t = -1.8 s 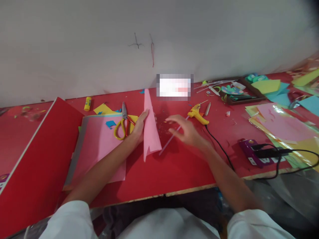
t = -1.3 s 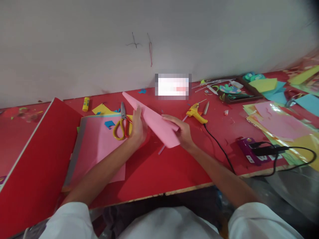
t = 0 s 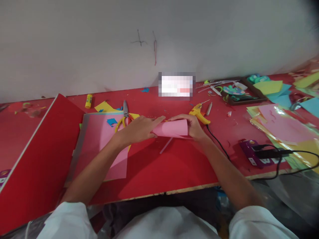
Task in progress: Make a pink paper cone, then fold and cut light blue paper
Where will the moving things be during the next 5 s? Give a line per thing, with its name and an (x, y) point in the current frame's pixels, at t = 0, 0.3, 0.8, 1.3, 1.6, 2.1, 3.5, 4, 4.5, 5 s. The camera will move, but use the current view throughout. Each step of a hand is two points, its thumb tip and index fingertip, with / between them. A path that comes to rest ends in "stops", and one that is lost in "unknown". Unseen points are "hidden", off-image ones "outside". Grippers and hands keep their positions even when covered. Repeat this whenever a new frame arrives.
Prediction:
pink paper cone: (163, 129) (162, 113) (151, 103) (144, 102) (150, 100) (133, 74) (135, 92) (135, 96) (138, 102) (137, 103)
yellow-handled scissors: (125, 117) (125, 117) (125, 117) (116, 135) (133, 132) (168, 117) (173, 119) stops
left hand: (155, 134)/(165, 118) (154, 123)/(159, 107) (145, 116)/(147, 91) (141, 116)/(142, 90) (147, 120)/(148, 92) (142, 103)/(132, 78) (144, 104)/(136, 88) (143, 105)/(137, 90) (146, 110)/(143, 96) (146, 111)/(143, 101)
right hand: (175, 125)/(172, 120) (183, 112)/(180, 112) (124, 138)/(119, 137) (126, 127)/(127, 127) (143, 124)/(146, 125) (173, 123)/(177, 119) (171, 130)/(175, 126) (172, 130)/(176, 126) (170, 129)/(181, 127) (171, 129)/(186, 128)

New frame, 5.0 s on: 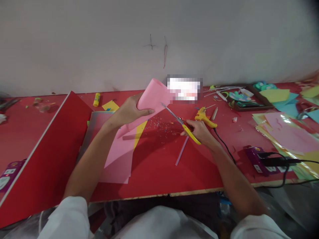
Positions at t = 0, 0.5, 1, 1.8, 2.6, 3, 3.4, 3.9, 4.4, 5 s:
pink paper cone: (147, 103) (149, 106) (151, 109) (152, 112) (153, 116) (152, 117) (151, 120) (151, 121) stops
yellow-handled scissors: (181, 123) (180, 124) (179, 124) (179, 122) (179, 123) (178, 123) (178, 124) (177, 124) stops
left hand: (155, 111)/(152, 101) (155, 114)/(152, 107) (157, 116)/(154, 110) (154, 107)/(143, 109) (155, 111)/(144, 111) (156, 112)/(145, 113) (156, 115)/(146, 114) (156, 116)/(142, 113) (155, 117)/(146, 116) (160, 118)/(158, 115)
right hand: (177, 130)/(192, 131) (176, 133)/(187, 132) (175, 133)/(185, 131) (175, 130)/(185, 130) (175, 132)/(185, 131) (174, 132)/(187, 132) (176, 134)/(181, 130) (172, 133)/(182, 133) (174, 135)/(180, 132) (171, 135)/(178, 135)

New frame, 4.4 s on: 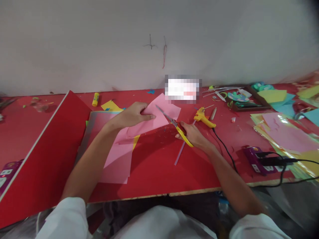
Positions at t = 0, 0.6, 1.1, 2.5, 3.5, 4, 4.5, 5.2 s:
pink paper cone: (151, 121) (152, 123) (151, 123) (159, 130) (161, 131) (162, 129) stops
yellow-handled scissors: (175, 125) (174, 126) (174, 126) (179, 123) (185, 118) stops
pink paper offcut strip: hidden hidden (188, 113) (159, 110) (127, 104) stops
left hand: (154, 117)/(146, 116) (159, 118)/(157, 115) (158, 117)/(156, 111) (152, 103)/(153, 95) (166, 129)/(169, 119) (147, 142)/(158, 121) (150, 136)/(156, 124) (151, 134)/(153, 131)
right hand: (173, 135)/(179, 132) (170, 135)/(177, 135) (169, 134)/(181, 135) (172, 129)/(179, 131) (175, 124)/(180, 124) (177, 123)/(182, 124) (180, 122)/(186, 125) (180, 124)/(183, 124)

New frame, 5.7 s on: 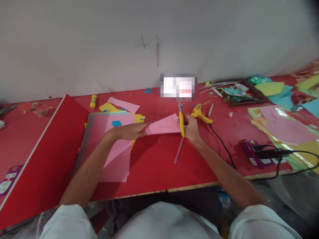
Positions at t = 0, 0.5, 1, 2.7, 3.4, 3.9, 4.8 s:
left hand: (147, 133)/(152, 126) (147, 132)/(152, 125) (142, 121)/(146, 122) (154, 126)/(158, 116) (155, 133)/(161, 119) (156, 130)/(160, 115) (156, 130)/(163, 113)
right hand: (176, 121)/(179, 122) (177, 122)/(180, 122) (176, 121)/(180, 122) (172, 121)/(176, 122) stops

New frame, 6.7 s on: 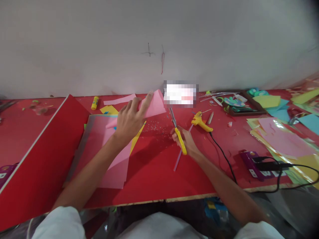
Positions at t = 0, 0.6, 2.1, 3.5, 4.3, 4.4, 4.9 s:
pink paper cone: (152, 108) (153, 109) (151, 114) (149, 114) (160, 133) (161, 133) (166, 131)
yellow-handled scissors: (176, 127) (175, 127) (176, 127) (178, 127) (183, 129) (183, 128) (189, 125)
left hand: (143, 113)/(149, 92) (141, 113)/(151, 94) (149, 124)/(154, 100) (153, 126)/(151, 111) (160, 141)/(165, 125) (162, 140)/(166, 121) (159, 135)/(169, 117)
right hand: (170, 132)/(173, 135) (169, 133)/(174, 136) (170, 134)/(176, 132) (171, 134)/(176, 133) (170, 134)/(173, 135) (170, 135)/(175, 135) (176, 128)/(177, 129)

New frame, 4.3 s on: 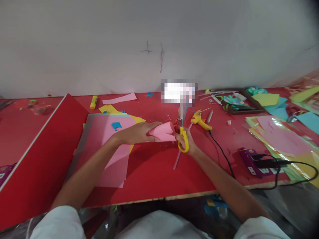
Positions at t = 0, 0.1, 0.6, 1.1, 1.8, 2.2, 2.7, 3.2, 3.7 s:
pink paper cone: (159, 132) (160, 132) (166, 130) (150, 112) (150, 109) (150, 109) (150, 107) (148, 107) (149, 109)
yellow-handled scissors: (182, 127) (182, 127) (188, 124) (180, 124) (176, 124) stops
left hand: (160, 140)/(164, 124) (161, 138)/(165, 120) (158, 134)/(168, 116) (149, 120)/(149, 102) (141, 115)/(146, 98) (141, 116)/(147, 99) (147, 115)/(147, 93) (146, 116)/(144, 100) (144, 117)/(147, 95)
right hand: (170, 133)/(173, 133) (170, 134)/(174, 134) (175, 127)/(177, 128) (173, 128)/(179, 129) (170, 129)/(178, 131) stops

